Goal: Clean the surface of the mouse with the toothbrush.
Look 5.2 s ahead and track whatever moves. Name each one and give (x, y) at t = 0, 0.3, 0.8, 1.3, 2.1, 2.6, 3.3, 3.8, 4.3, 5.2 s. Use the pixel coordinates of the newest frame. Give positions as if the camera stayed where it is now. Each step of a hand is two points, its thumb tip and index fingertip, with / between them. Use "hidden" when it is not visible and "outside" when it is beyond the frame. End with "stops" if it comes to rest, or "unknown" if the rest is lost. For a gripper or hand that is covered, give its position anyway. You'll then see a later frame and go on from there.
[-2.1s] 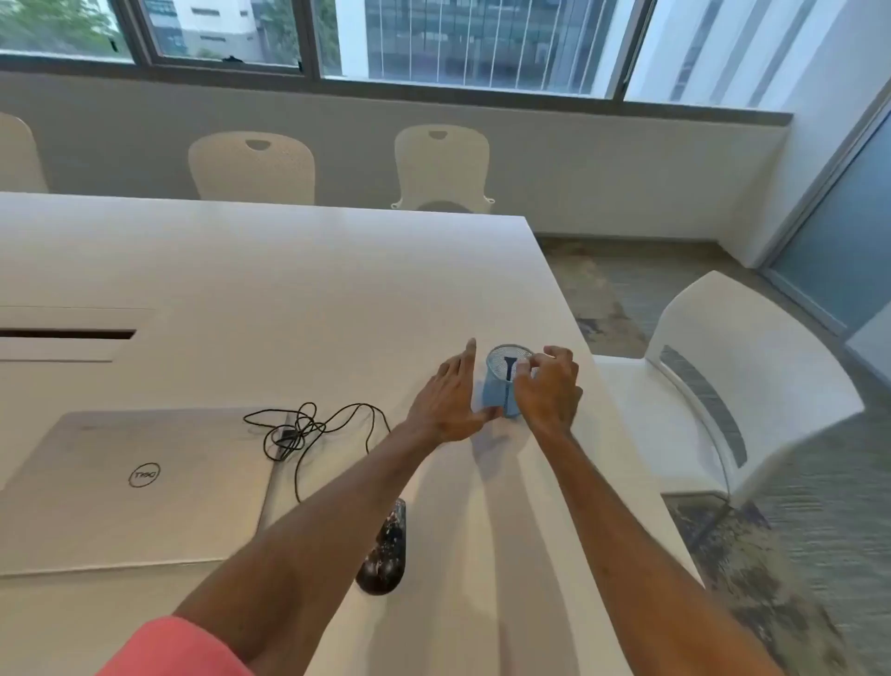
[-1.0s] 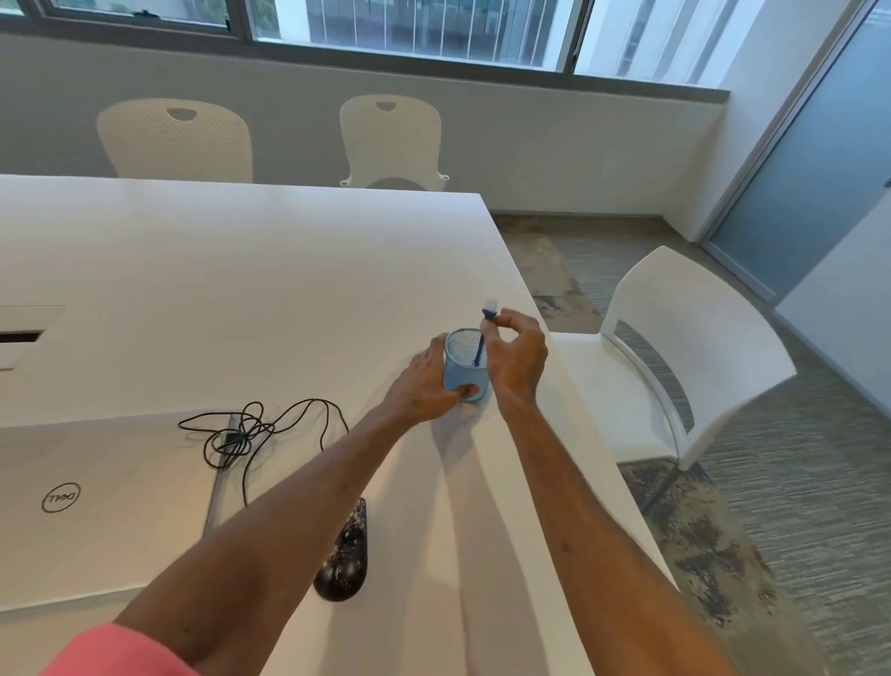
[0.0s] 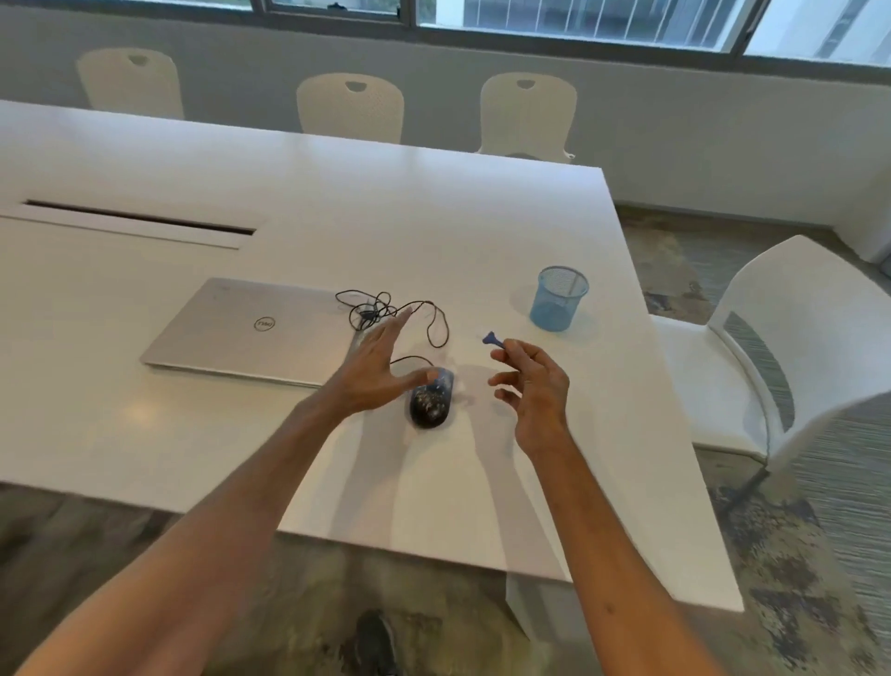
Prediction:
small blue brush with white bristles: (507, 348) (503, 359) (495, 378) (474, 392) (473, 392) (508, 417) (482, 544) (463, 594) (473, 589) (466, 610)
black wired computer mouse: (432, 399) (432, 399) (432, 399) (432, 399) (430, 393) (427, 425) (400, 539) (389, 610) (397, 620) (391, 627)
left hand: (434, 371)/(408, 307) (417, 428)/(399, 340) (424, 439)/(417, 351) (427, 437)/(426, 356) (436, 434)/(428, 360) (439, 470)/(421, 382) (403, 606)/(404, 479) outside/(405, 536) outside/(413, 549) outside/(412, 555)
right hand: (508, 343)/(502, 347) (503, 366)/(501, 357) (506, 377)/(482, 375) (484, 383)/(458, 394) (481, 384)/(458, 396) (520, 413)/(493, 414) (494, 543)/(483, 538) (472, 592)/(467, 594) (488, 588)/(480, 602) (480, 607)/(469, 621)

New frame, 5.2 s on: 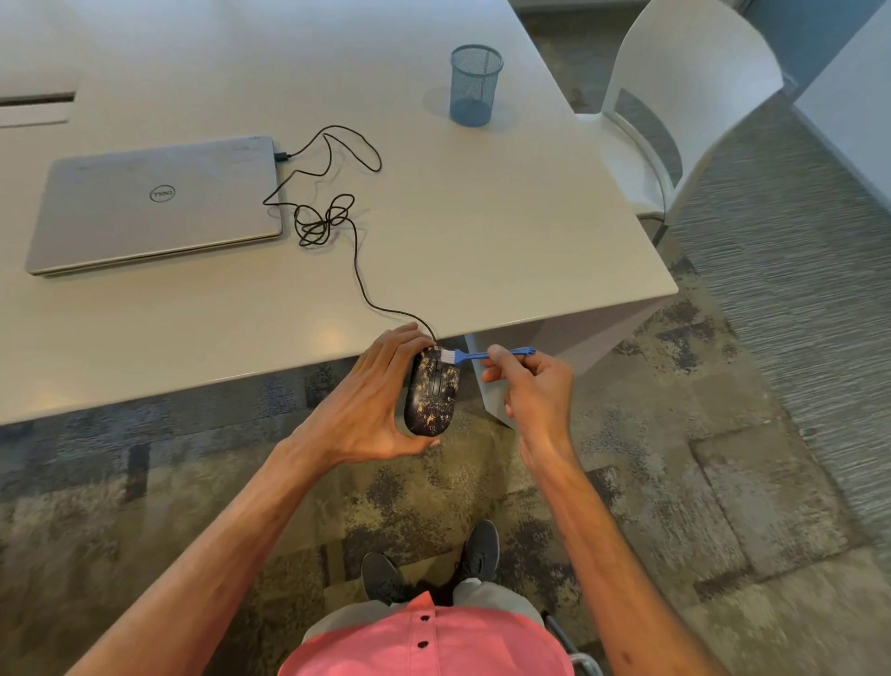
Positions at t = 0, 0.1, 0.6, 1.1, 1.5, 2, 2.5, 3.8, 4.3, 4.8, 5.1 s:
small blue brush with white bristles: (487, 354) (499, 364) (499, 372) (501, 372) (515, 379) (508, 379) (493, 376) (502, 395) (485, 397) (485, 396) (502, 404)
left hand: (442, 438)/(426, 339) (443, 445)/(427, 344) (453, 446)/(432, 343) (456, 443)/(430, 337) (449, 439)/(423, 334) (451, 436)/(425, 331) (452, 431)/(424, 326) (451, 427)/(421, 326) stops
right hand: (497, 348)/(492, 361) (508, 358)/(504, 370) (507, 365)/(502, 377) (512, 369)/(506, 377) (526, 376)/(520, 383) (516, 376)/(512, 383) (505, 371)/(500, 381) (512, 390)/(507, 401) (497, 393)/(489, 402) (498, 391)/(490, 399) (512, 400)/(505, 410)

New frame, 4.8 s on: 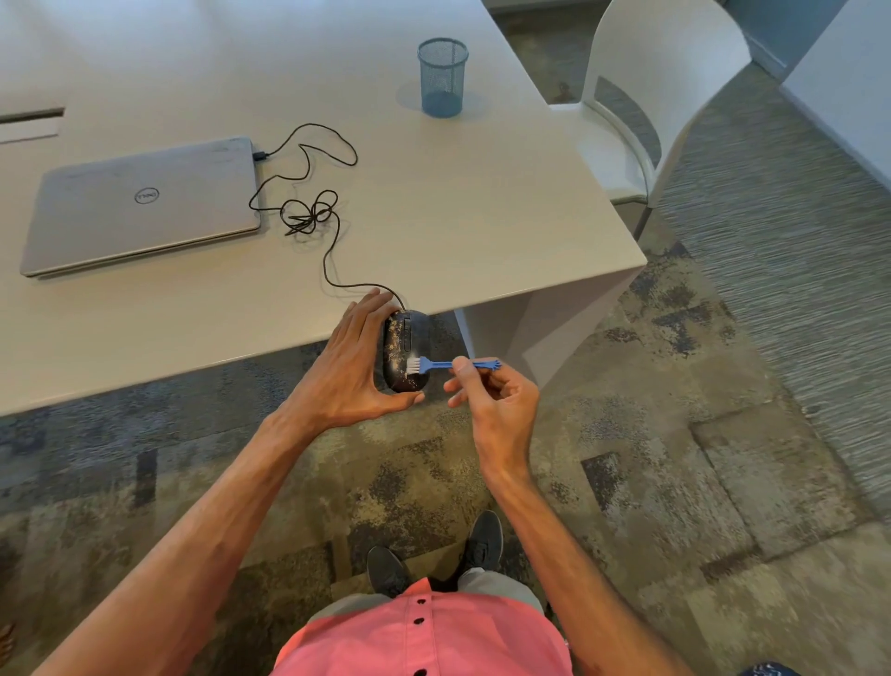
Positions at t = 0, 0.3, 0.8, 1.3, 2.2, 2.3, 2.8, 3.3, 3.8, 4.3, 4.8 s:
small blue brush with white bristles: (454, 365) (473, 374) (454, 381) (453, 380) (497, 381) (484, 380) (454, 395) (461, 386) (445, 400) (434, 393) (444, 374)
black wired computer mouse: (406, 351) (406, 350) (410, 346) (408, 343) (423, 349) (431, 347) (443, 348) (436, 350) (442, 351) stops
left hand: (427, 391)/(393, 299) (426, 392)/(392, 301) (430, 388)/(396, 297) (426, 386)/(392, 293) (448, 388)/(401, 300) (457, 386)/(404, 301) (469, 382)/(414, 308) (469, 386)/(410, 309) (470, 384)/(414, 309) (440, 368)/(415, 307) (455, 366)/(413, 305)
right hand: (465, 360)/(459, 368) (483, 370)/(477, 380) (464, 379)/(460, 381) (463, 374)/(457, 372) (506, 379)/(502, 380) (493, 386)/(492, 378) (457, 398)/(464, 392) (466, 389)/(471, 381) (452, 403)/(457, 393) (437, 389)/(445, 384) (447, 370)/(456, 366)

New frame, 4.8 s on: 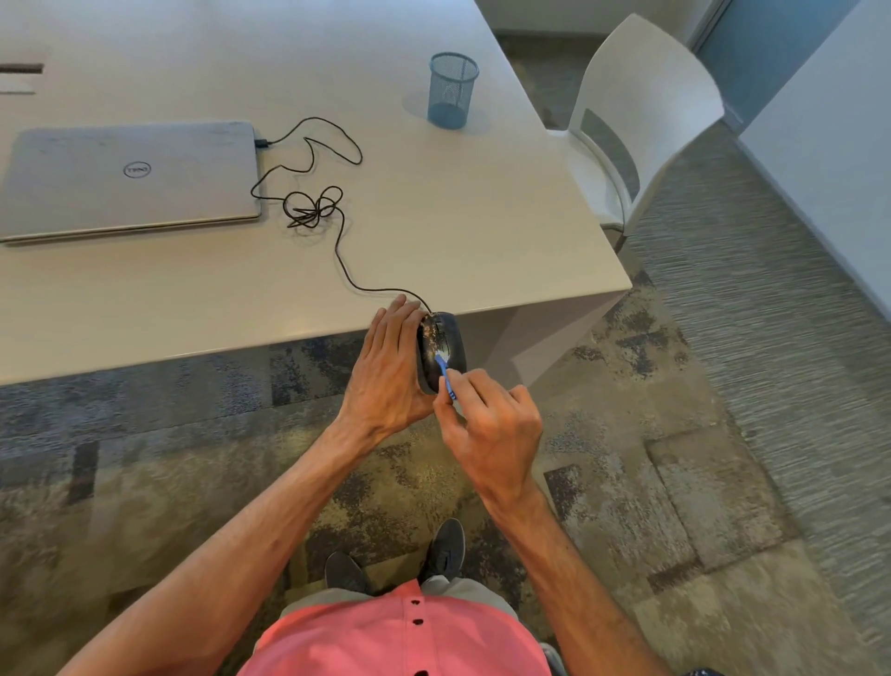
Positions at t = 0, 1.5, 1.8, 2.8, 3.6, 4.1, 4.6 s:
small blue brush with white bristles: (447, 378) (429, 371) (448, 348) (435, 365) (432, 360) (443, 343) (461, 327)
left hand: (454, 371)/(415, 308) (435, 367)/(418, 307) (455, 372)/(419, 309) (442, 367)/(421, 305) (454, 376)/(423, 307) (465, 378)/(419, 308) (462, 388)/(419, 310)
right hand: (451, 374)/(459, 371) (433, 371)/(440, 364) (455, 350)/(462, 343) (438, 361)/(443, 356) (436, 357)/(439, 351) (449, 344)/(448, 336) (460, 326)/(461, 318)

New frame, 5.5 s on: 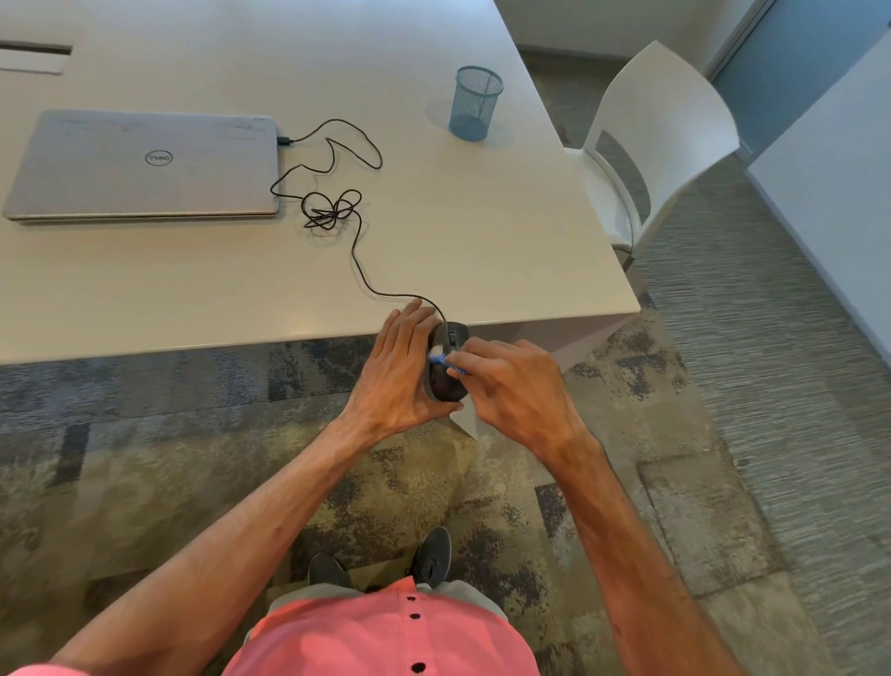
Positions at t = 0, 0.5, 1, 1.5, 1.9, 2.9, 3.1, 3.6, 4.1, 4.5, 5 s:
small blue brush with white bristles: (448, 362) (450, 351) (465, 352) (456, 390) (466, 367) (484, 332) (474, 358) (471, 333) (472, 320) (477, 354) (469, 342)
black wired computer mouse: (447, 361) (446, 359) (448, 357) (445, 348) (446, 343) (440, 346) (438, 349) (441, 355) (439, 351) (436, 353) (432, 348)
left hand: (465, 400)/(430, 316) (467, 395)/(430, 315) (469, 396)/(430, 315) (467, 386)/(424, 306) (468, 382)/(422, 303) (456, 391)/(420, 303) (456, 392)/(419, 303) (452, 394)/(427, 305) (452, 392)/(426, 302) (450, 393)/(421, 304) (447, 388)/(417, 300)
right hand: (456, 365)/(452, 363) (460, 356)/(456, 343) (473, 351)/(473, 348) (465, 380)/(465, 387) (480, 366)/(477, 365) (495, 334)/(487, 324) (481, 358)/(473, 354) (480, 333)/(473, 327) (485, 323)/(478, 313) (484, 346)/(484, 351) (474, 345)/(469, 340)

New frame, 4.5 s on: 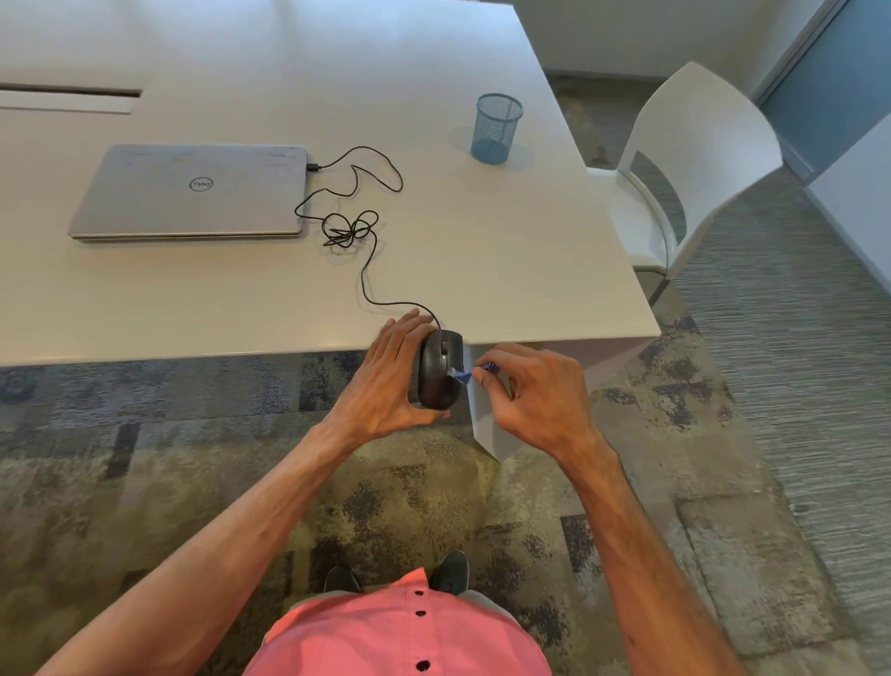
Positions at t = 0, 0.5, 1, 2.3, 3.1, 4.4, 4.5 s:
small blue brush with white bristles: (475, 372) (468, 360) (467, 334) (475, 331) (473, 315) (462, 311) (462, 319)
black wired computer mouse: (440, 369) (435, 365) (439, 369) (442, 373) (441, 365) (436, 355) (435, 351)
right hand: (481, 364)/(483, 370) (472, 363)/(468, 357) (478, 324)/(466, 343) (483, 324)/(480, 333) (479, 305)/(474, 315) (472, 305)/(468, 311) (470, 313)/(469, 320)

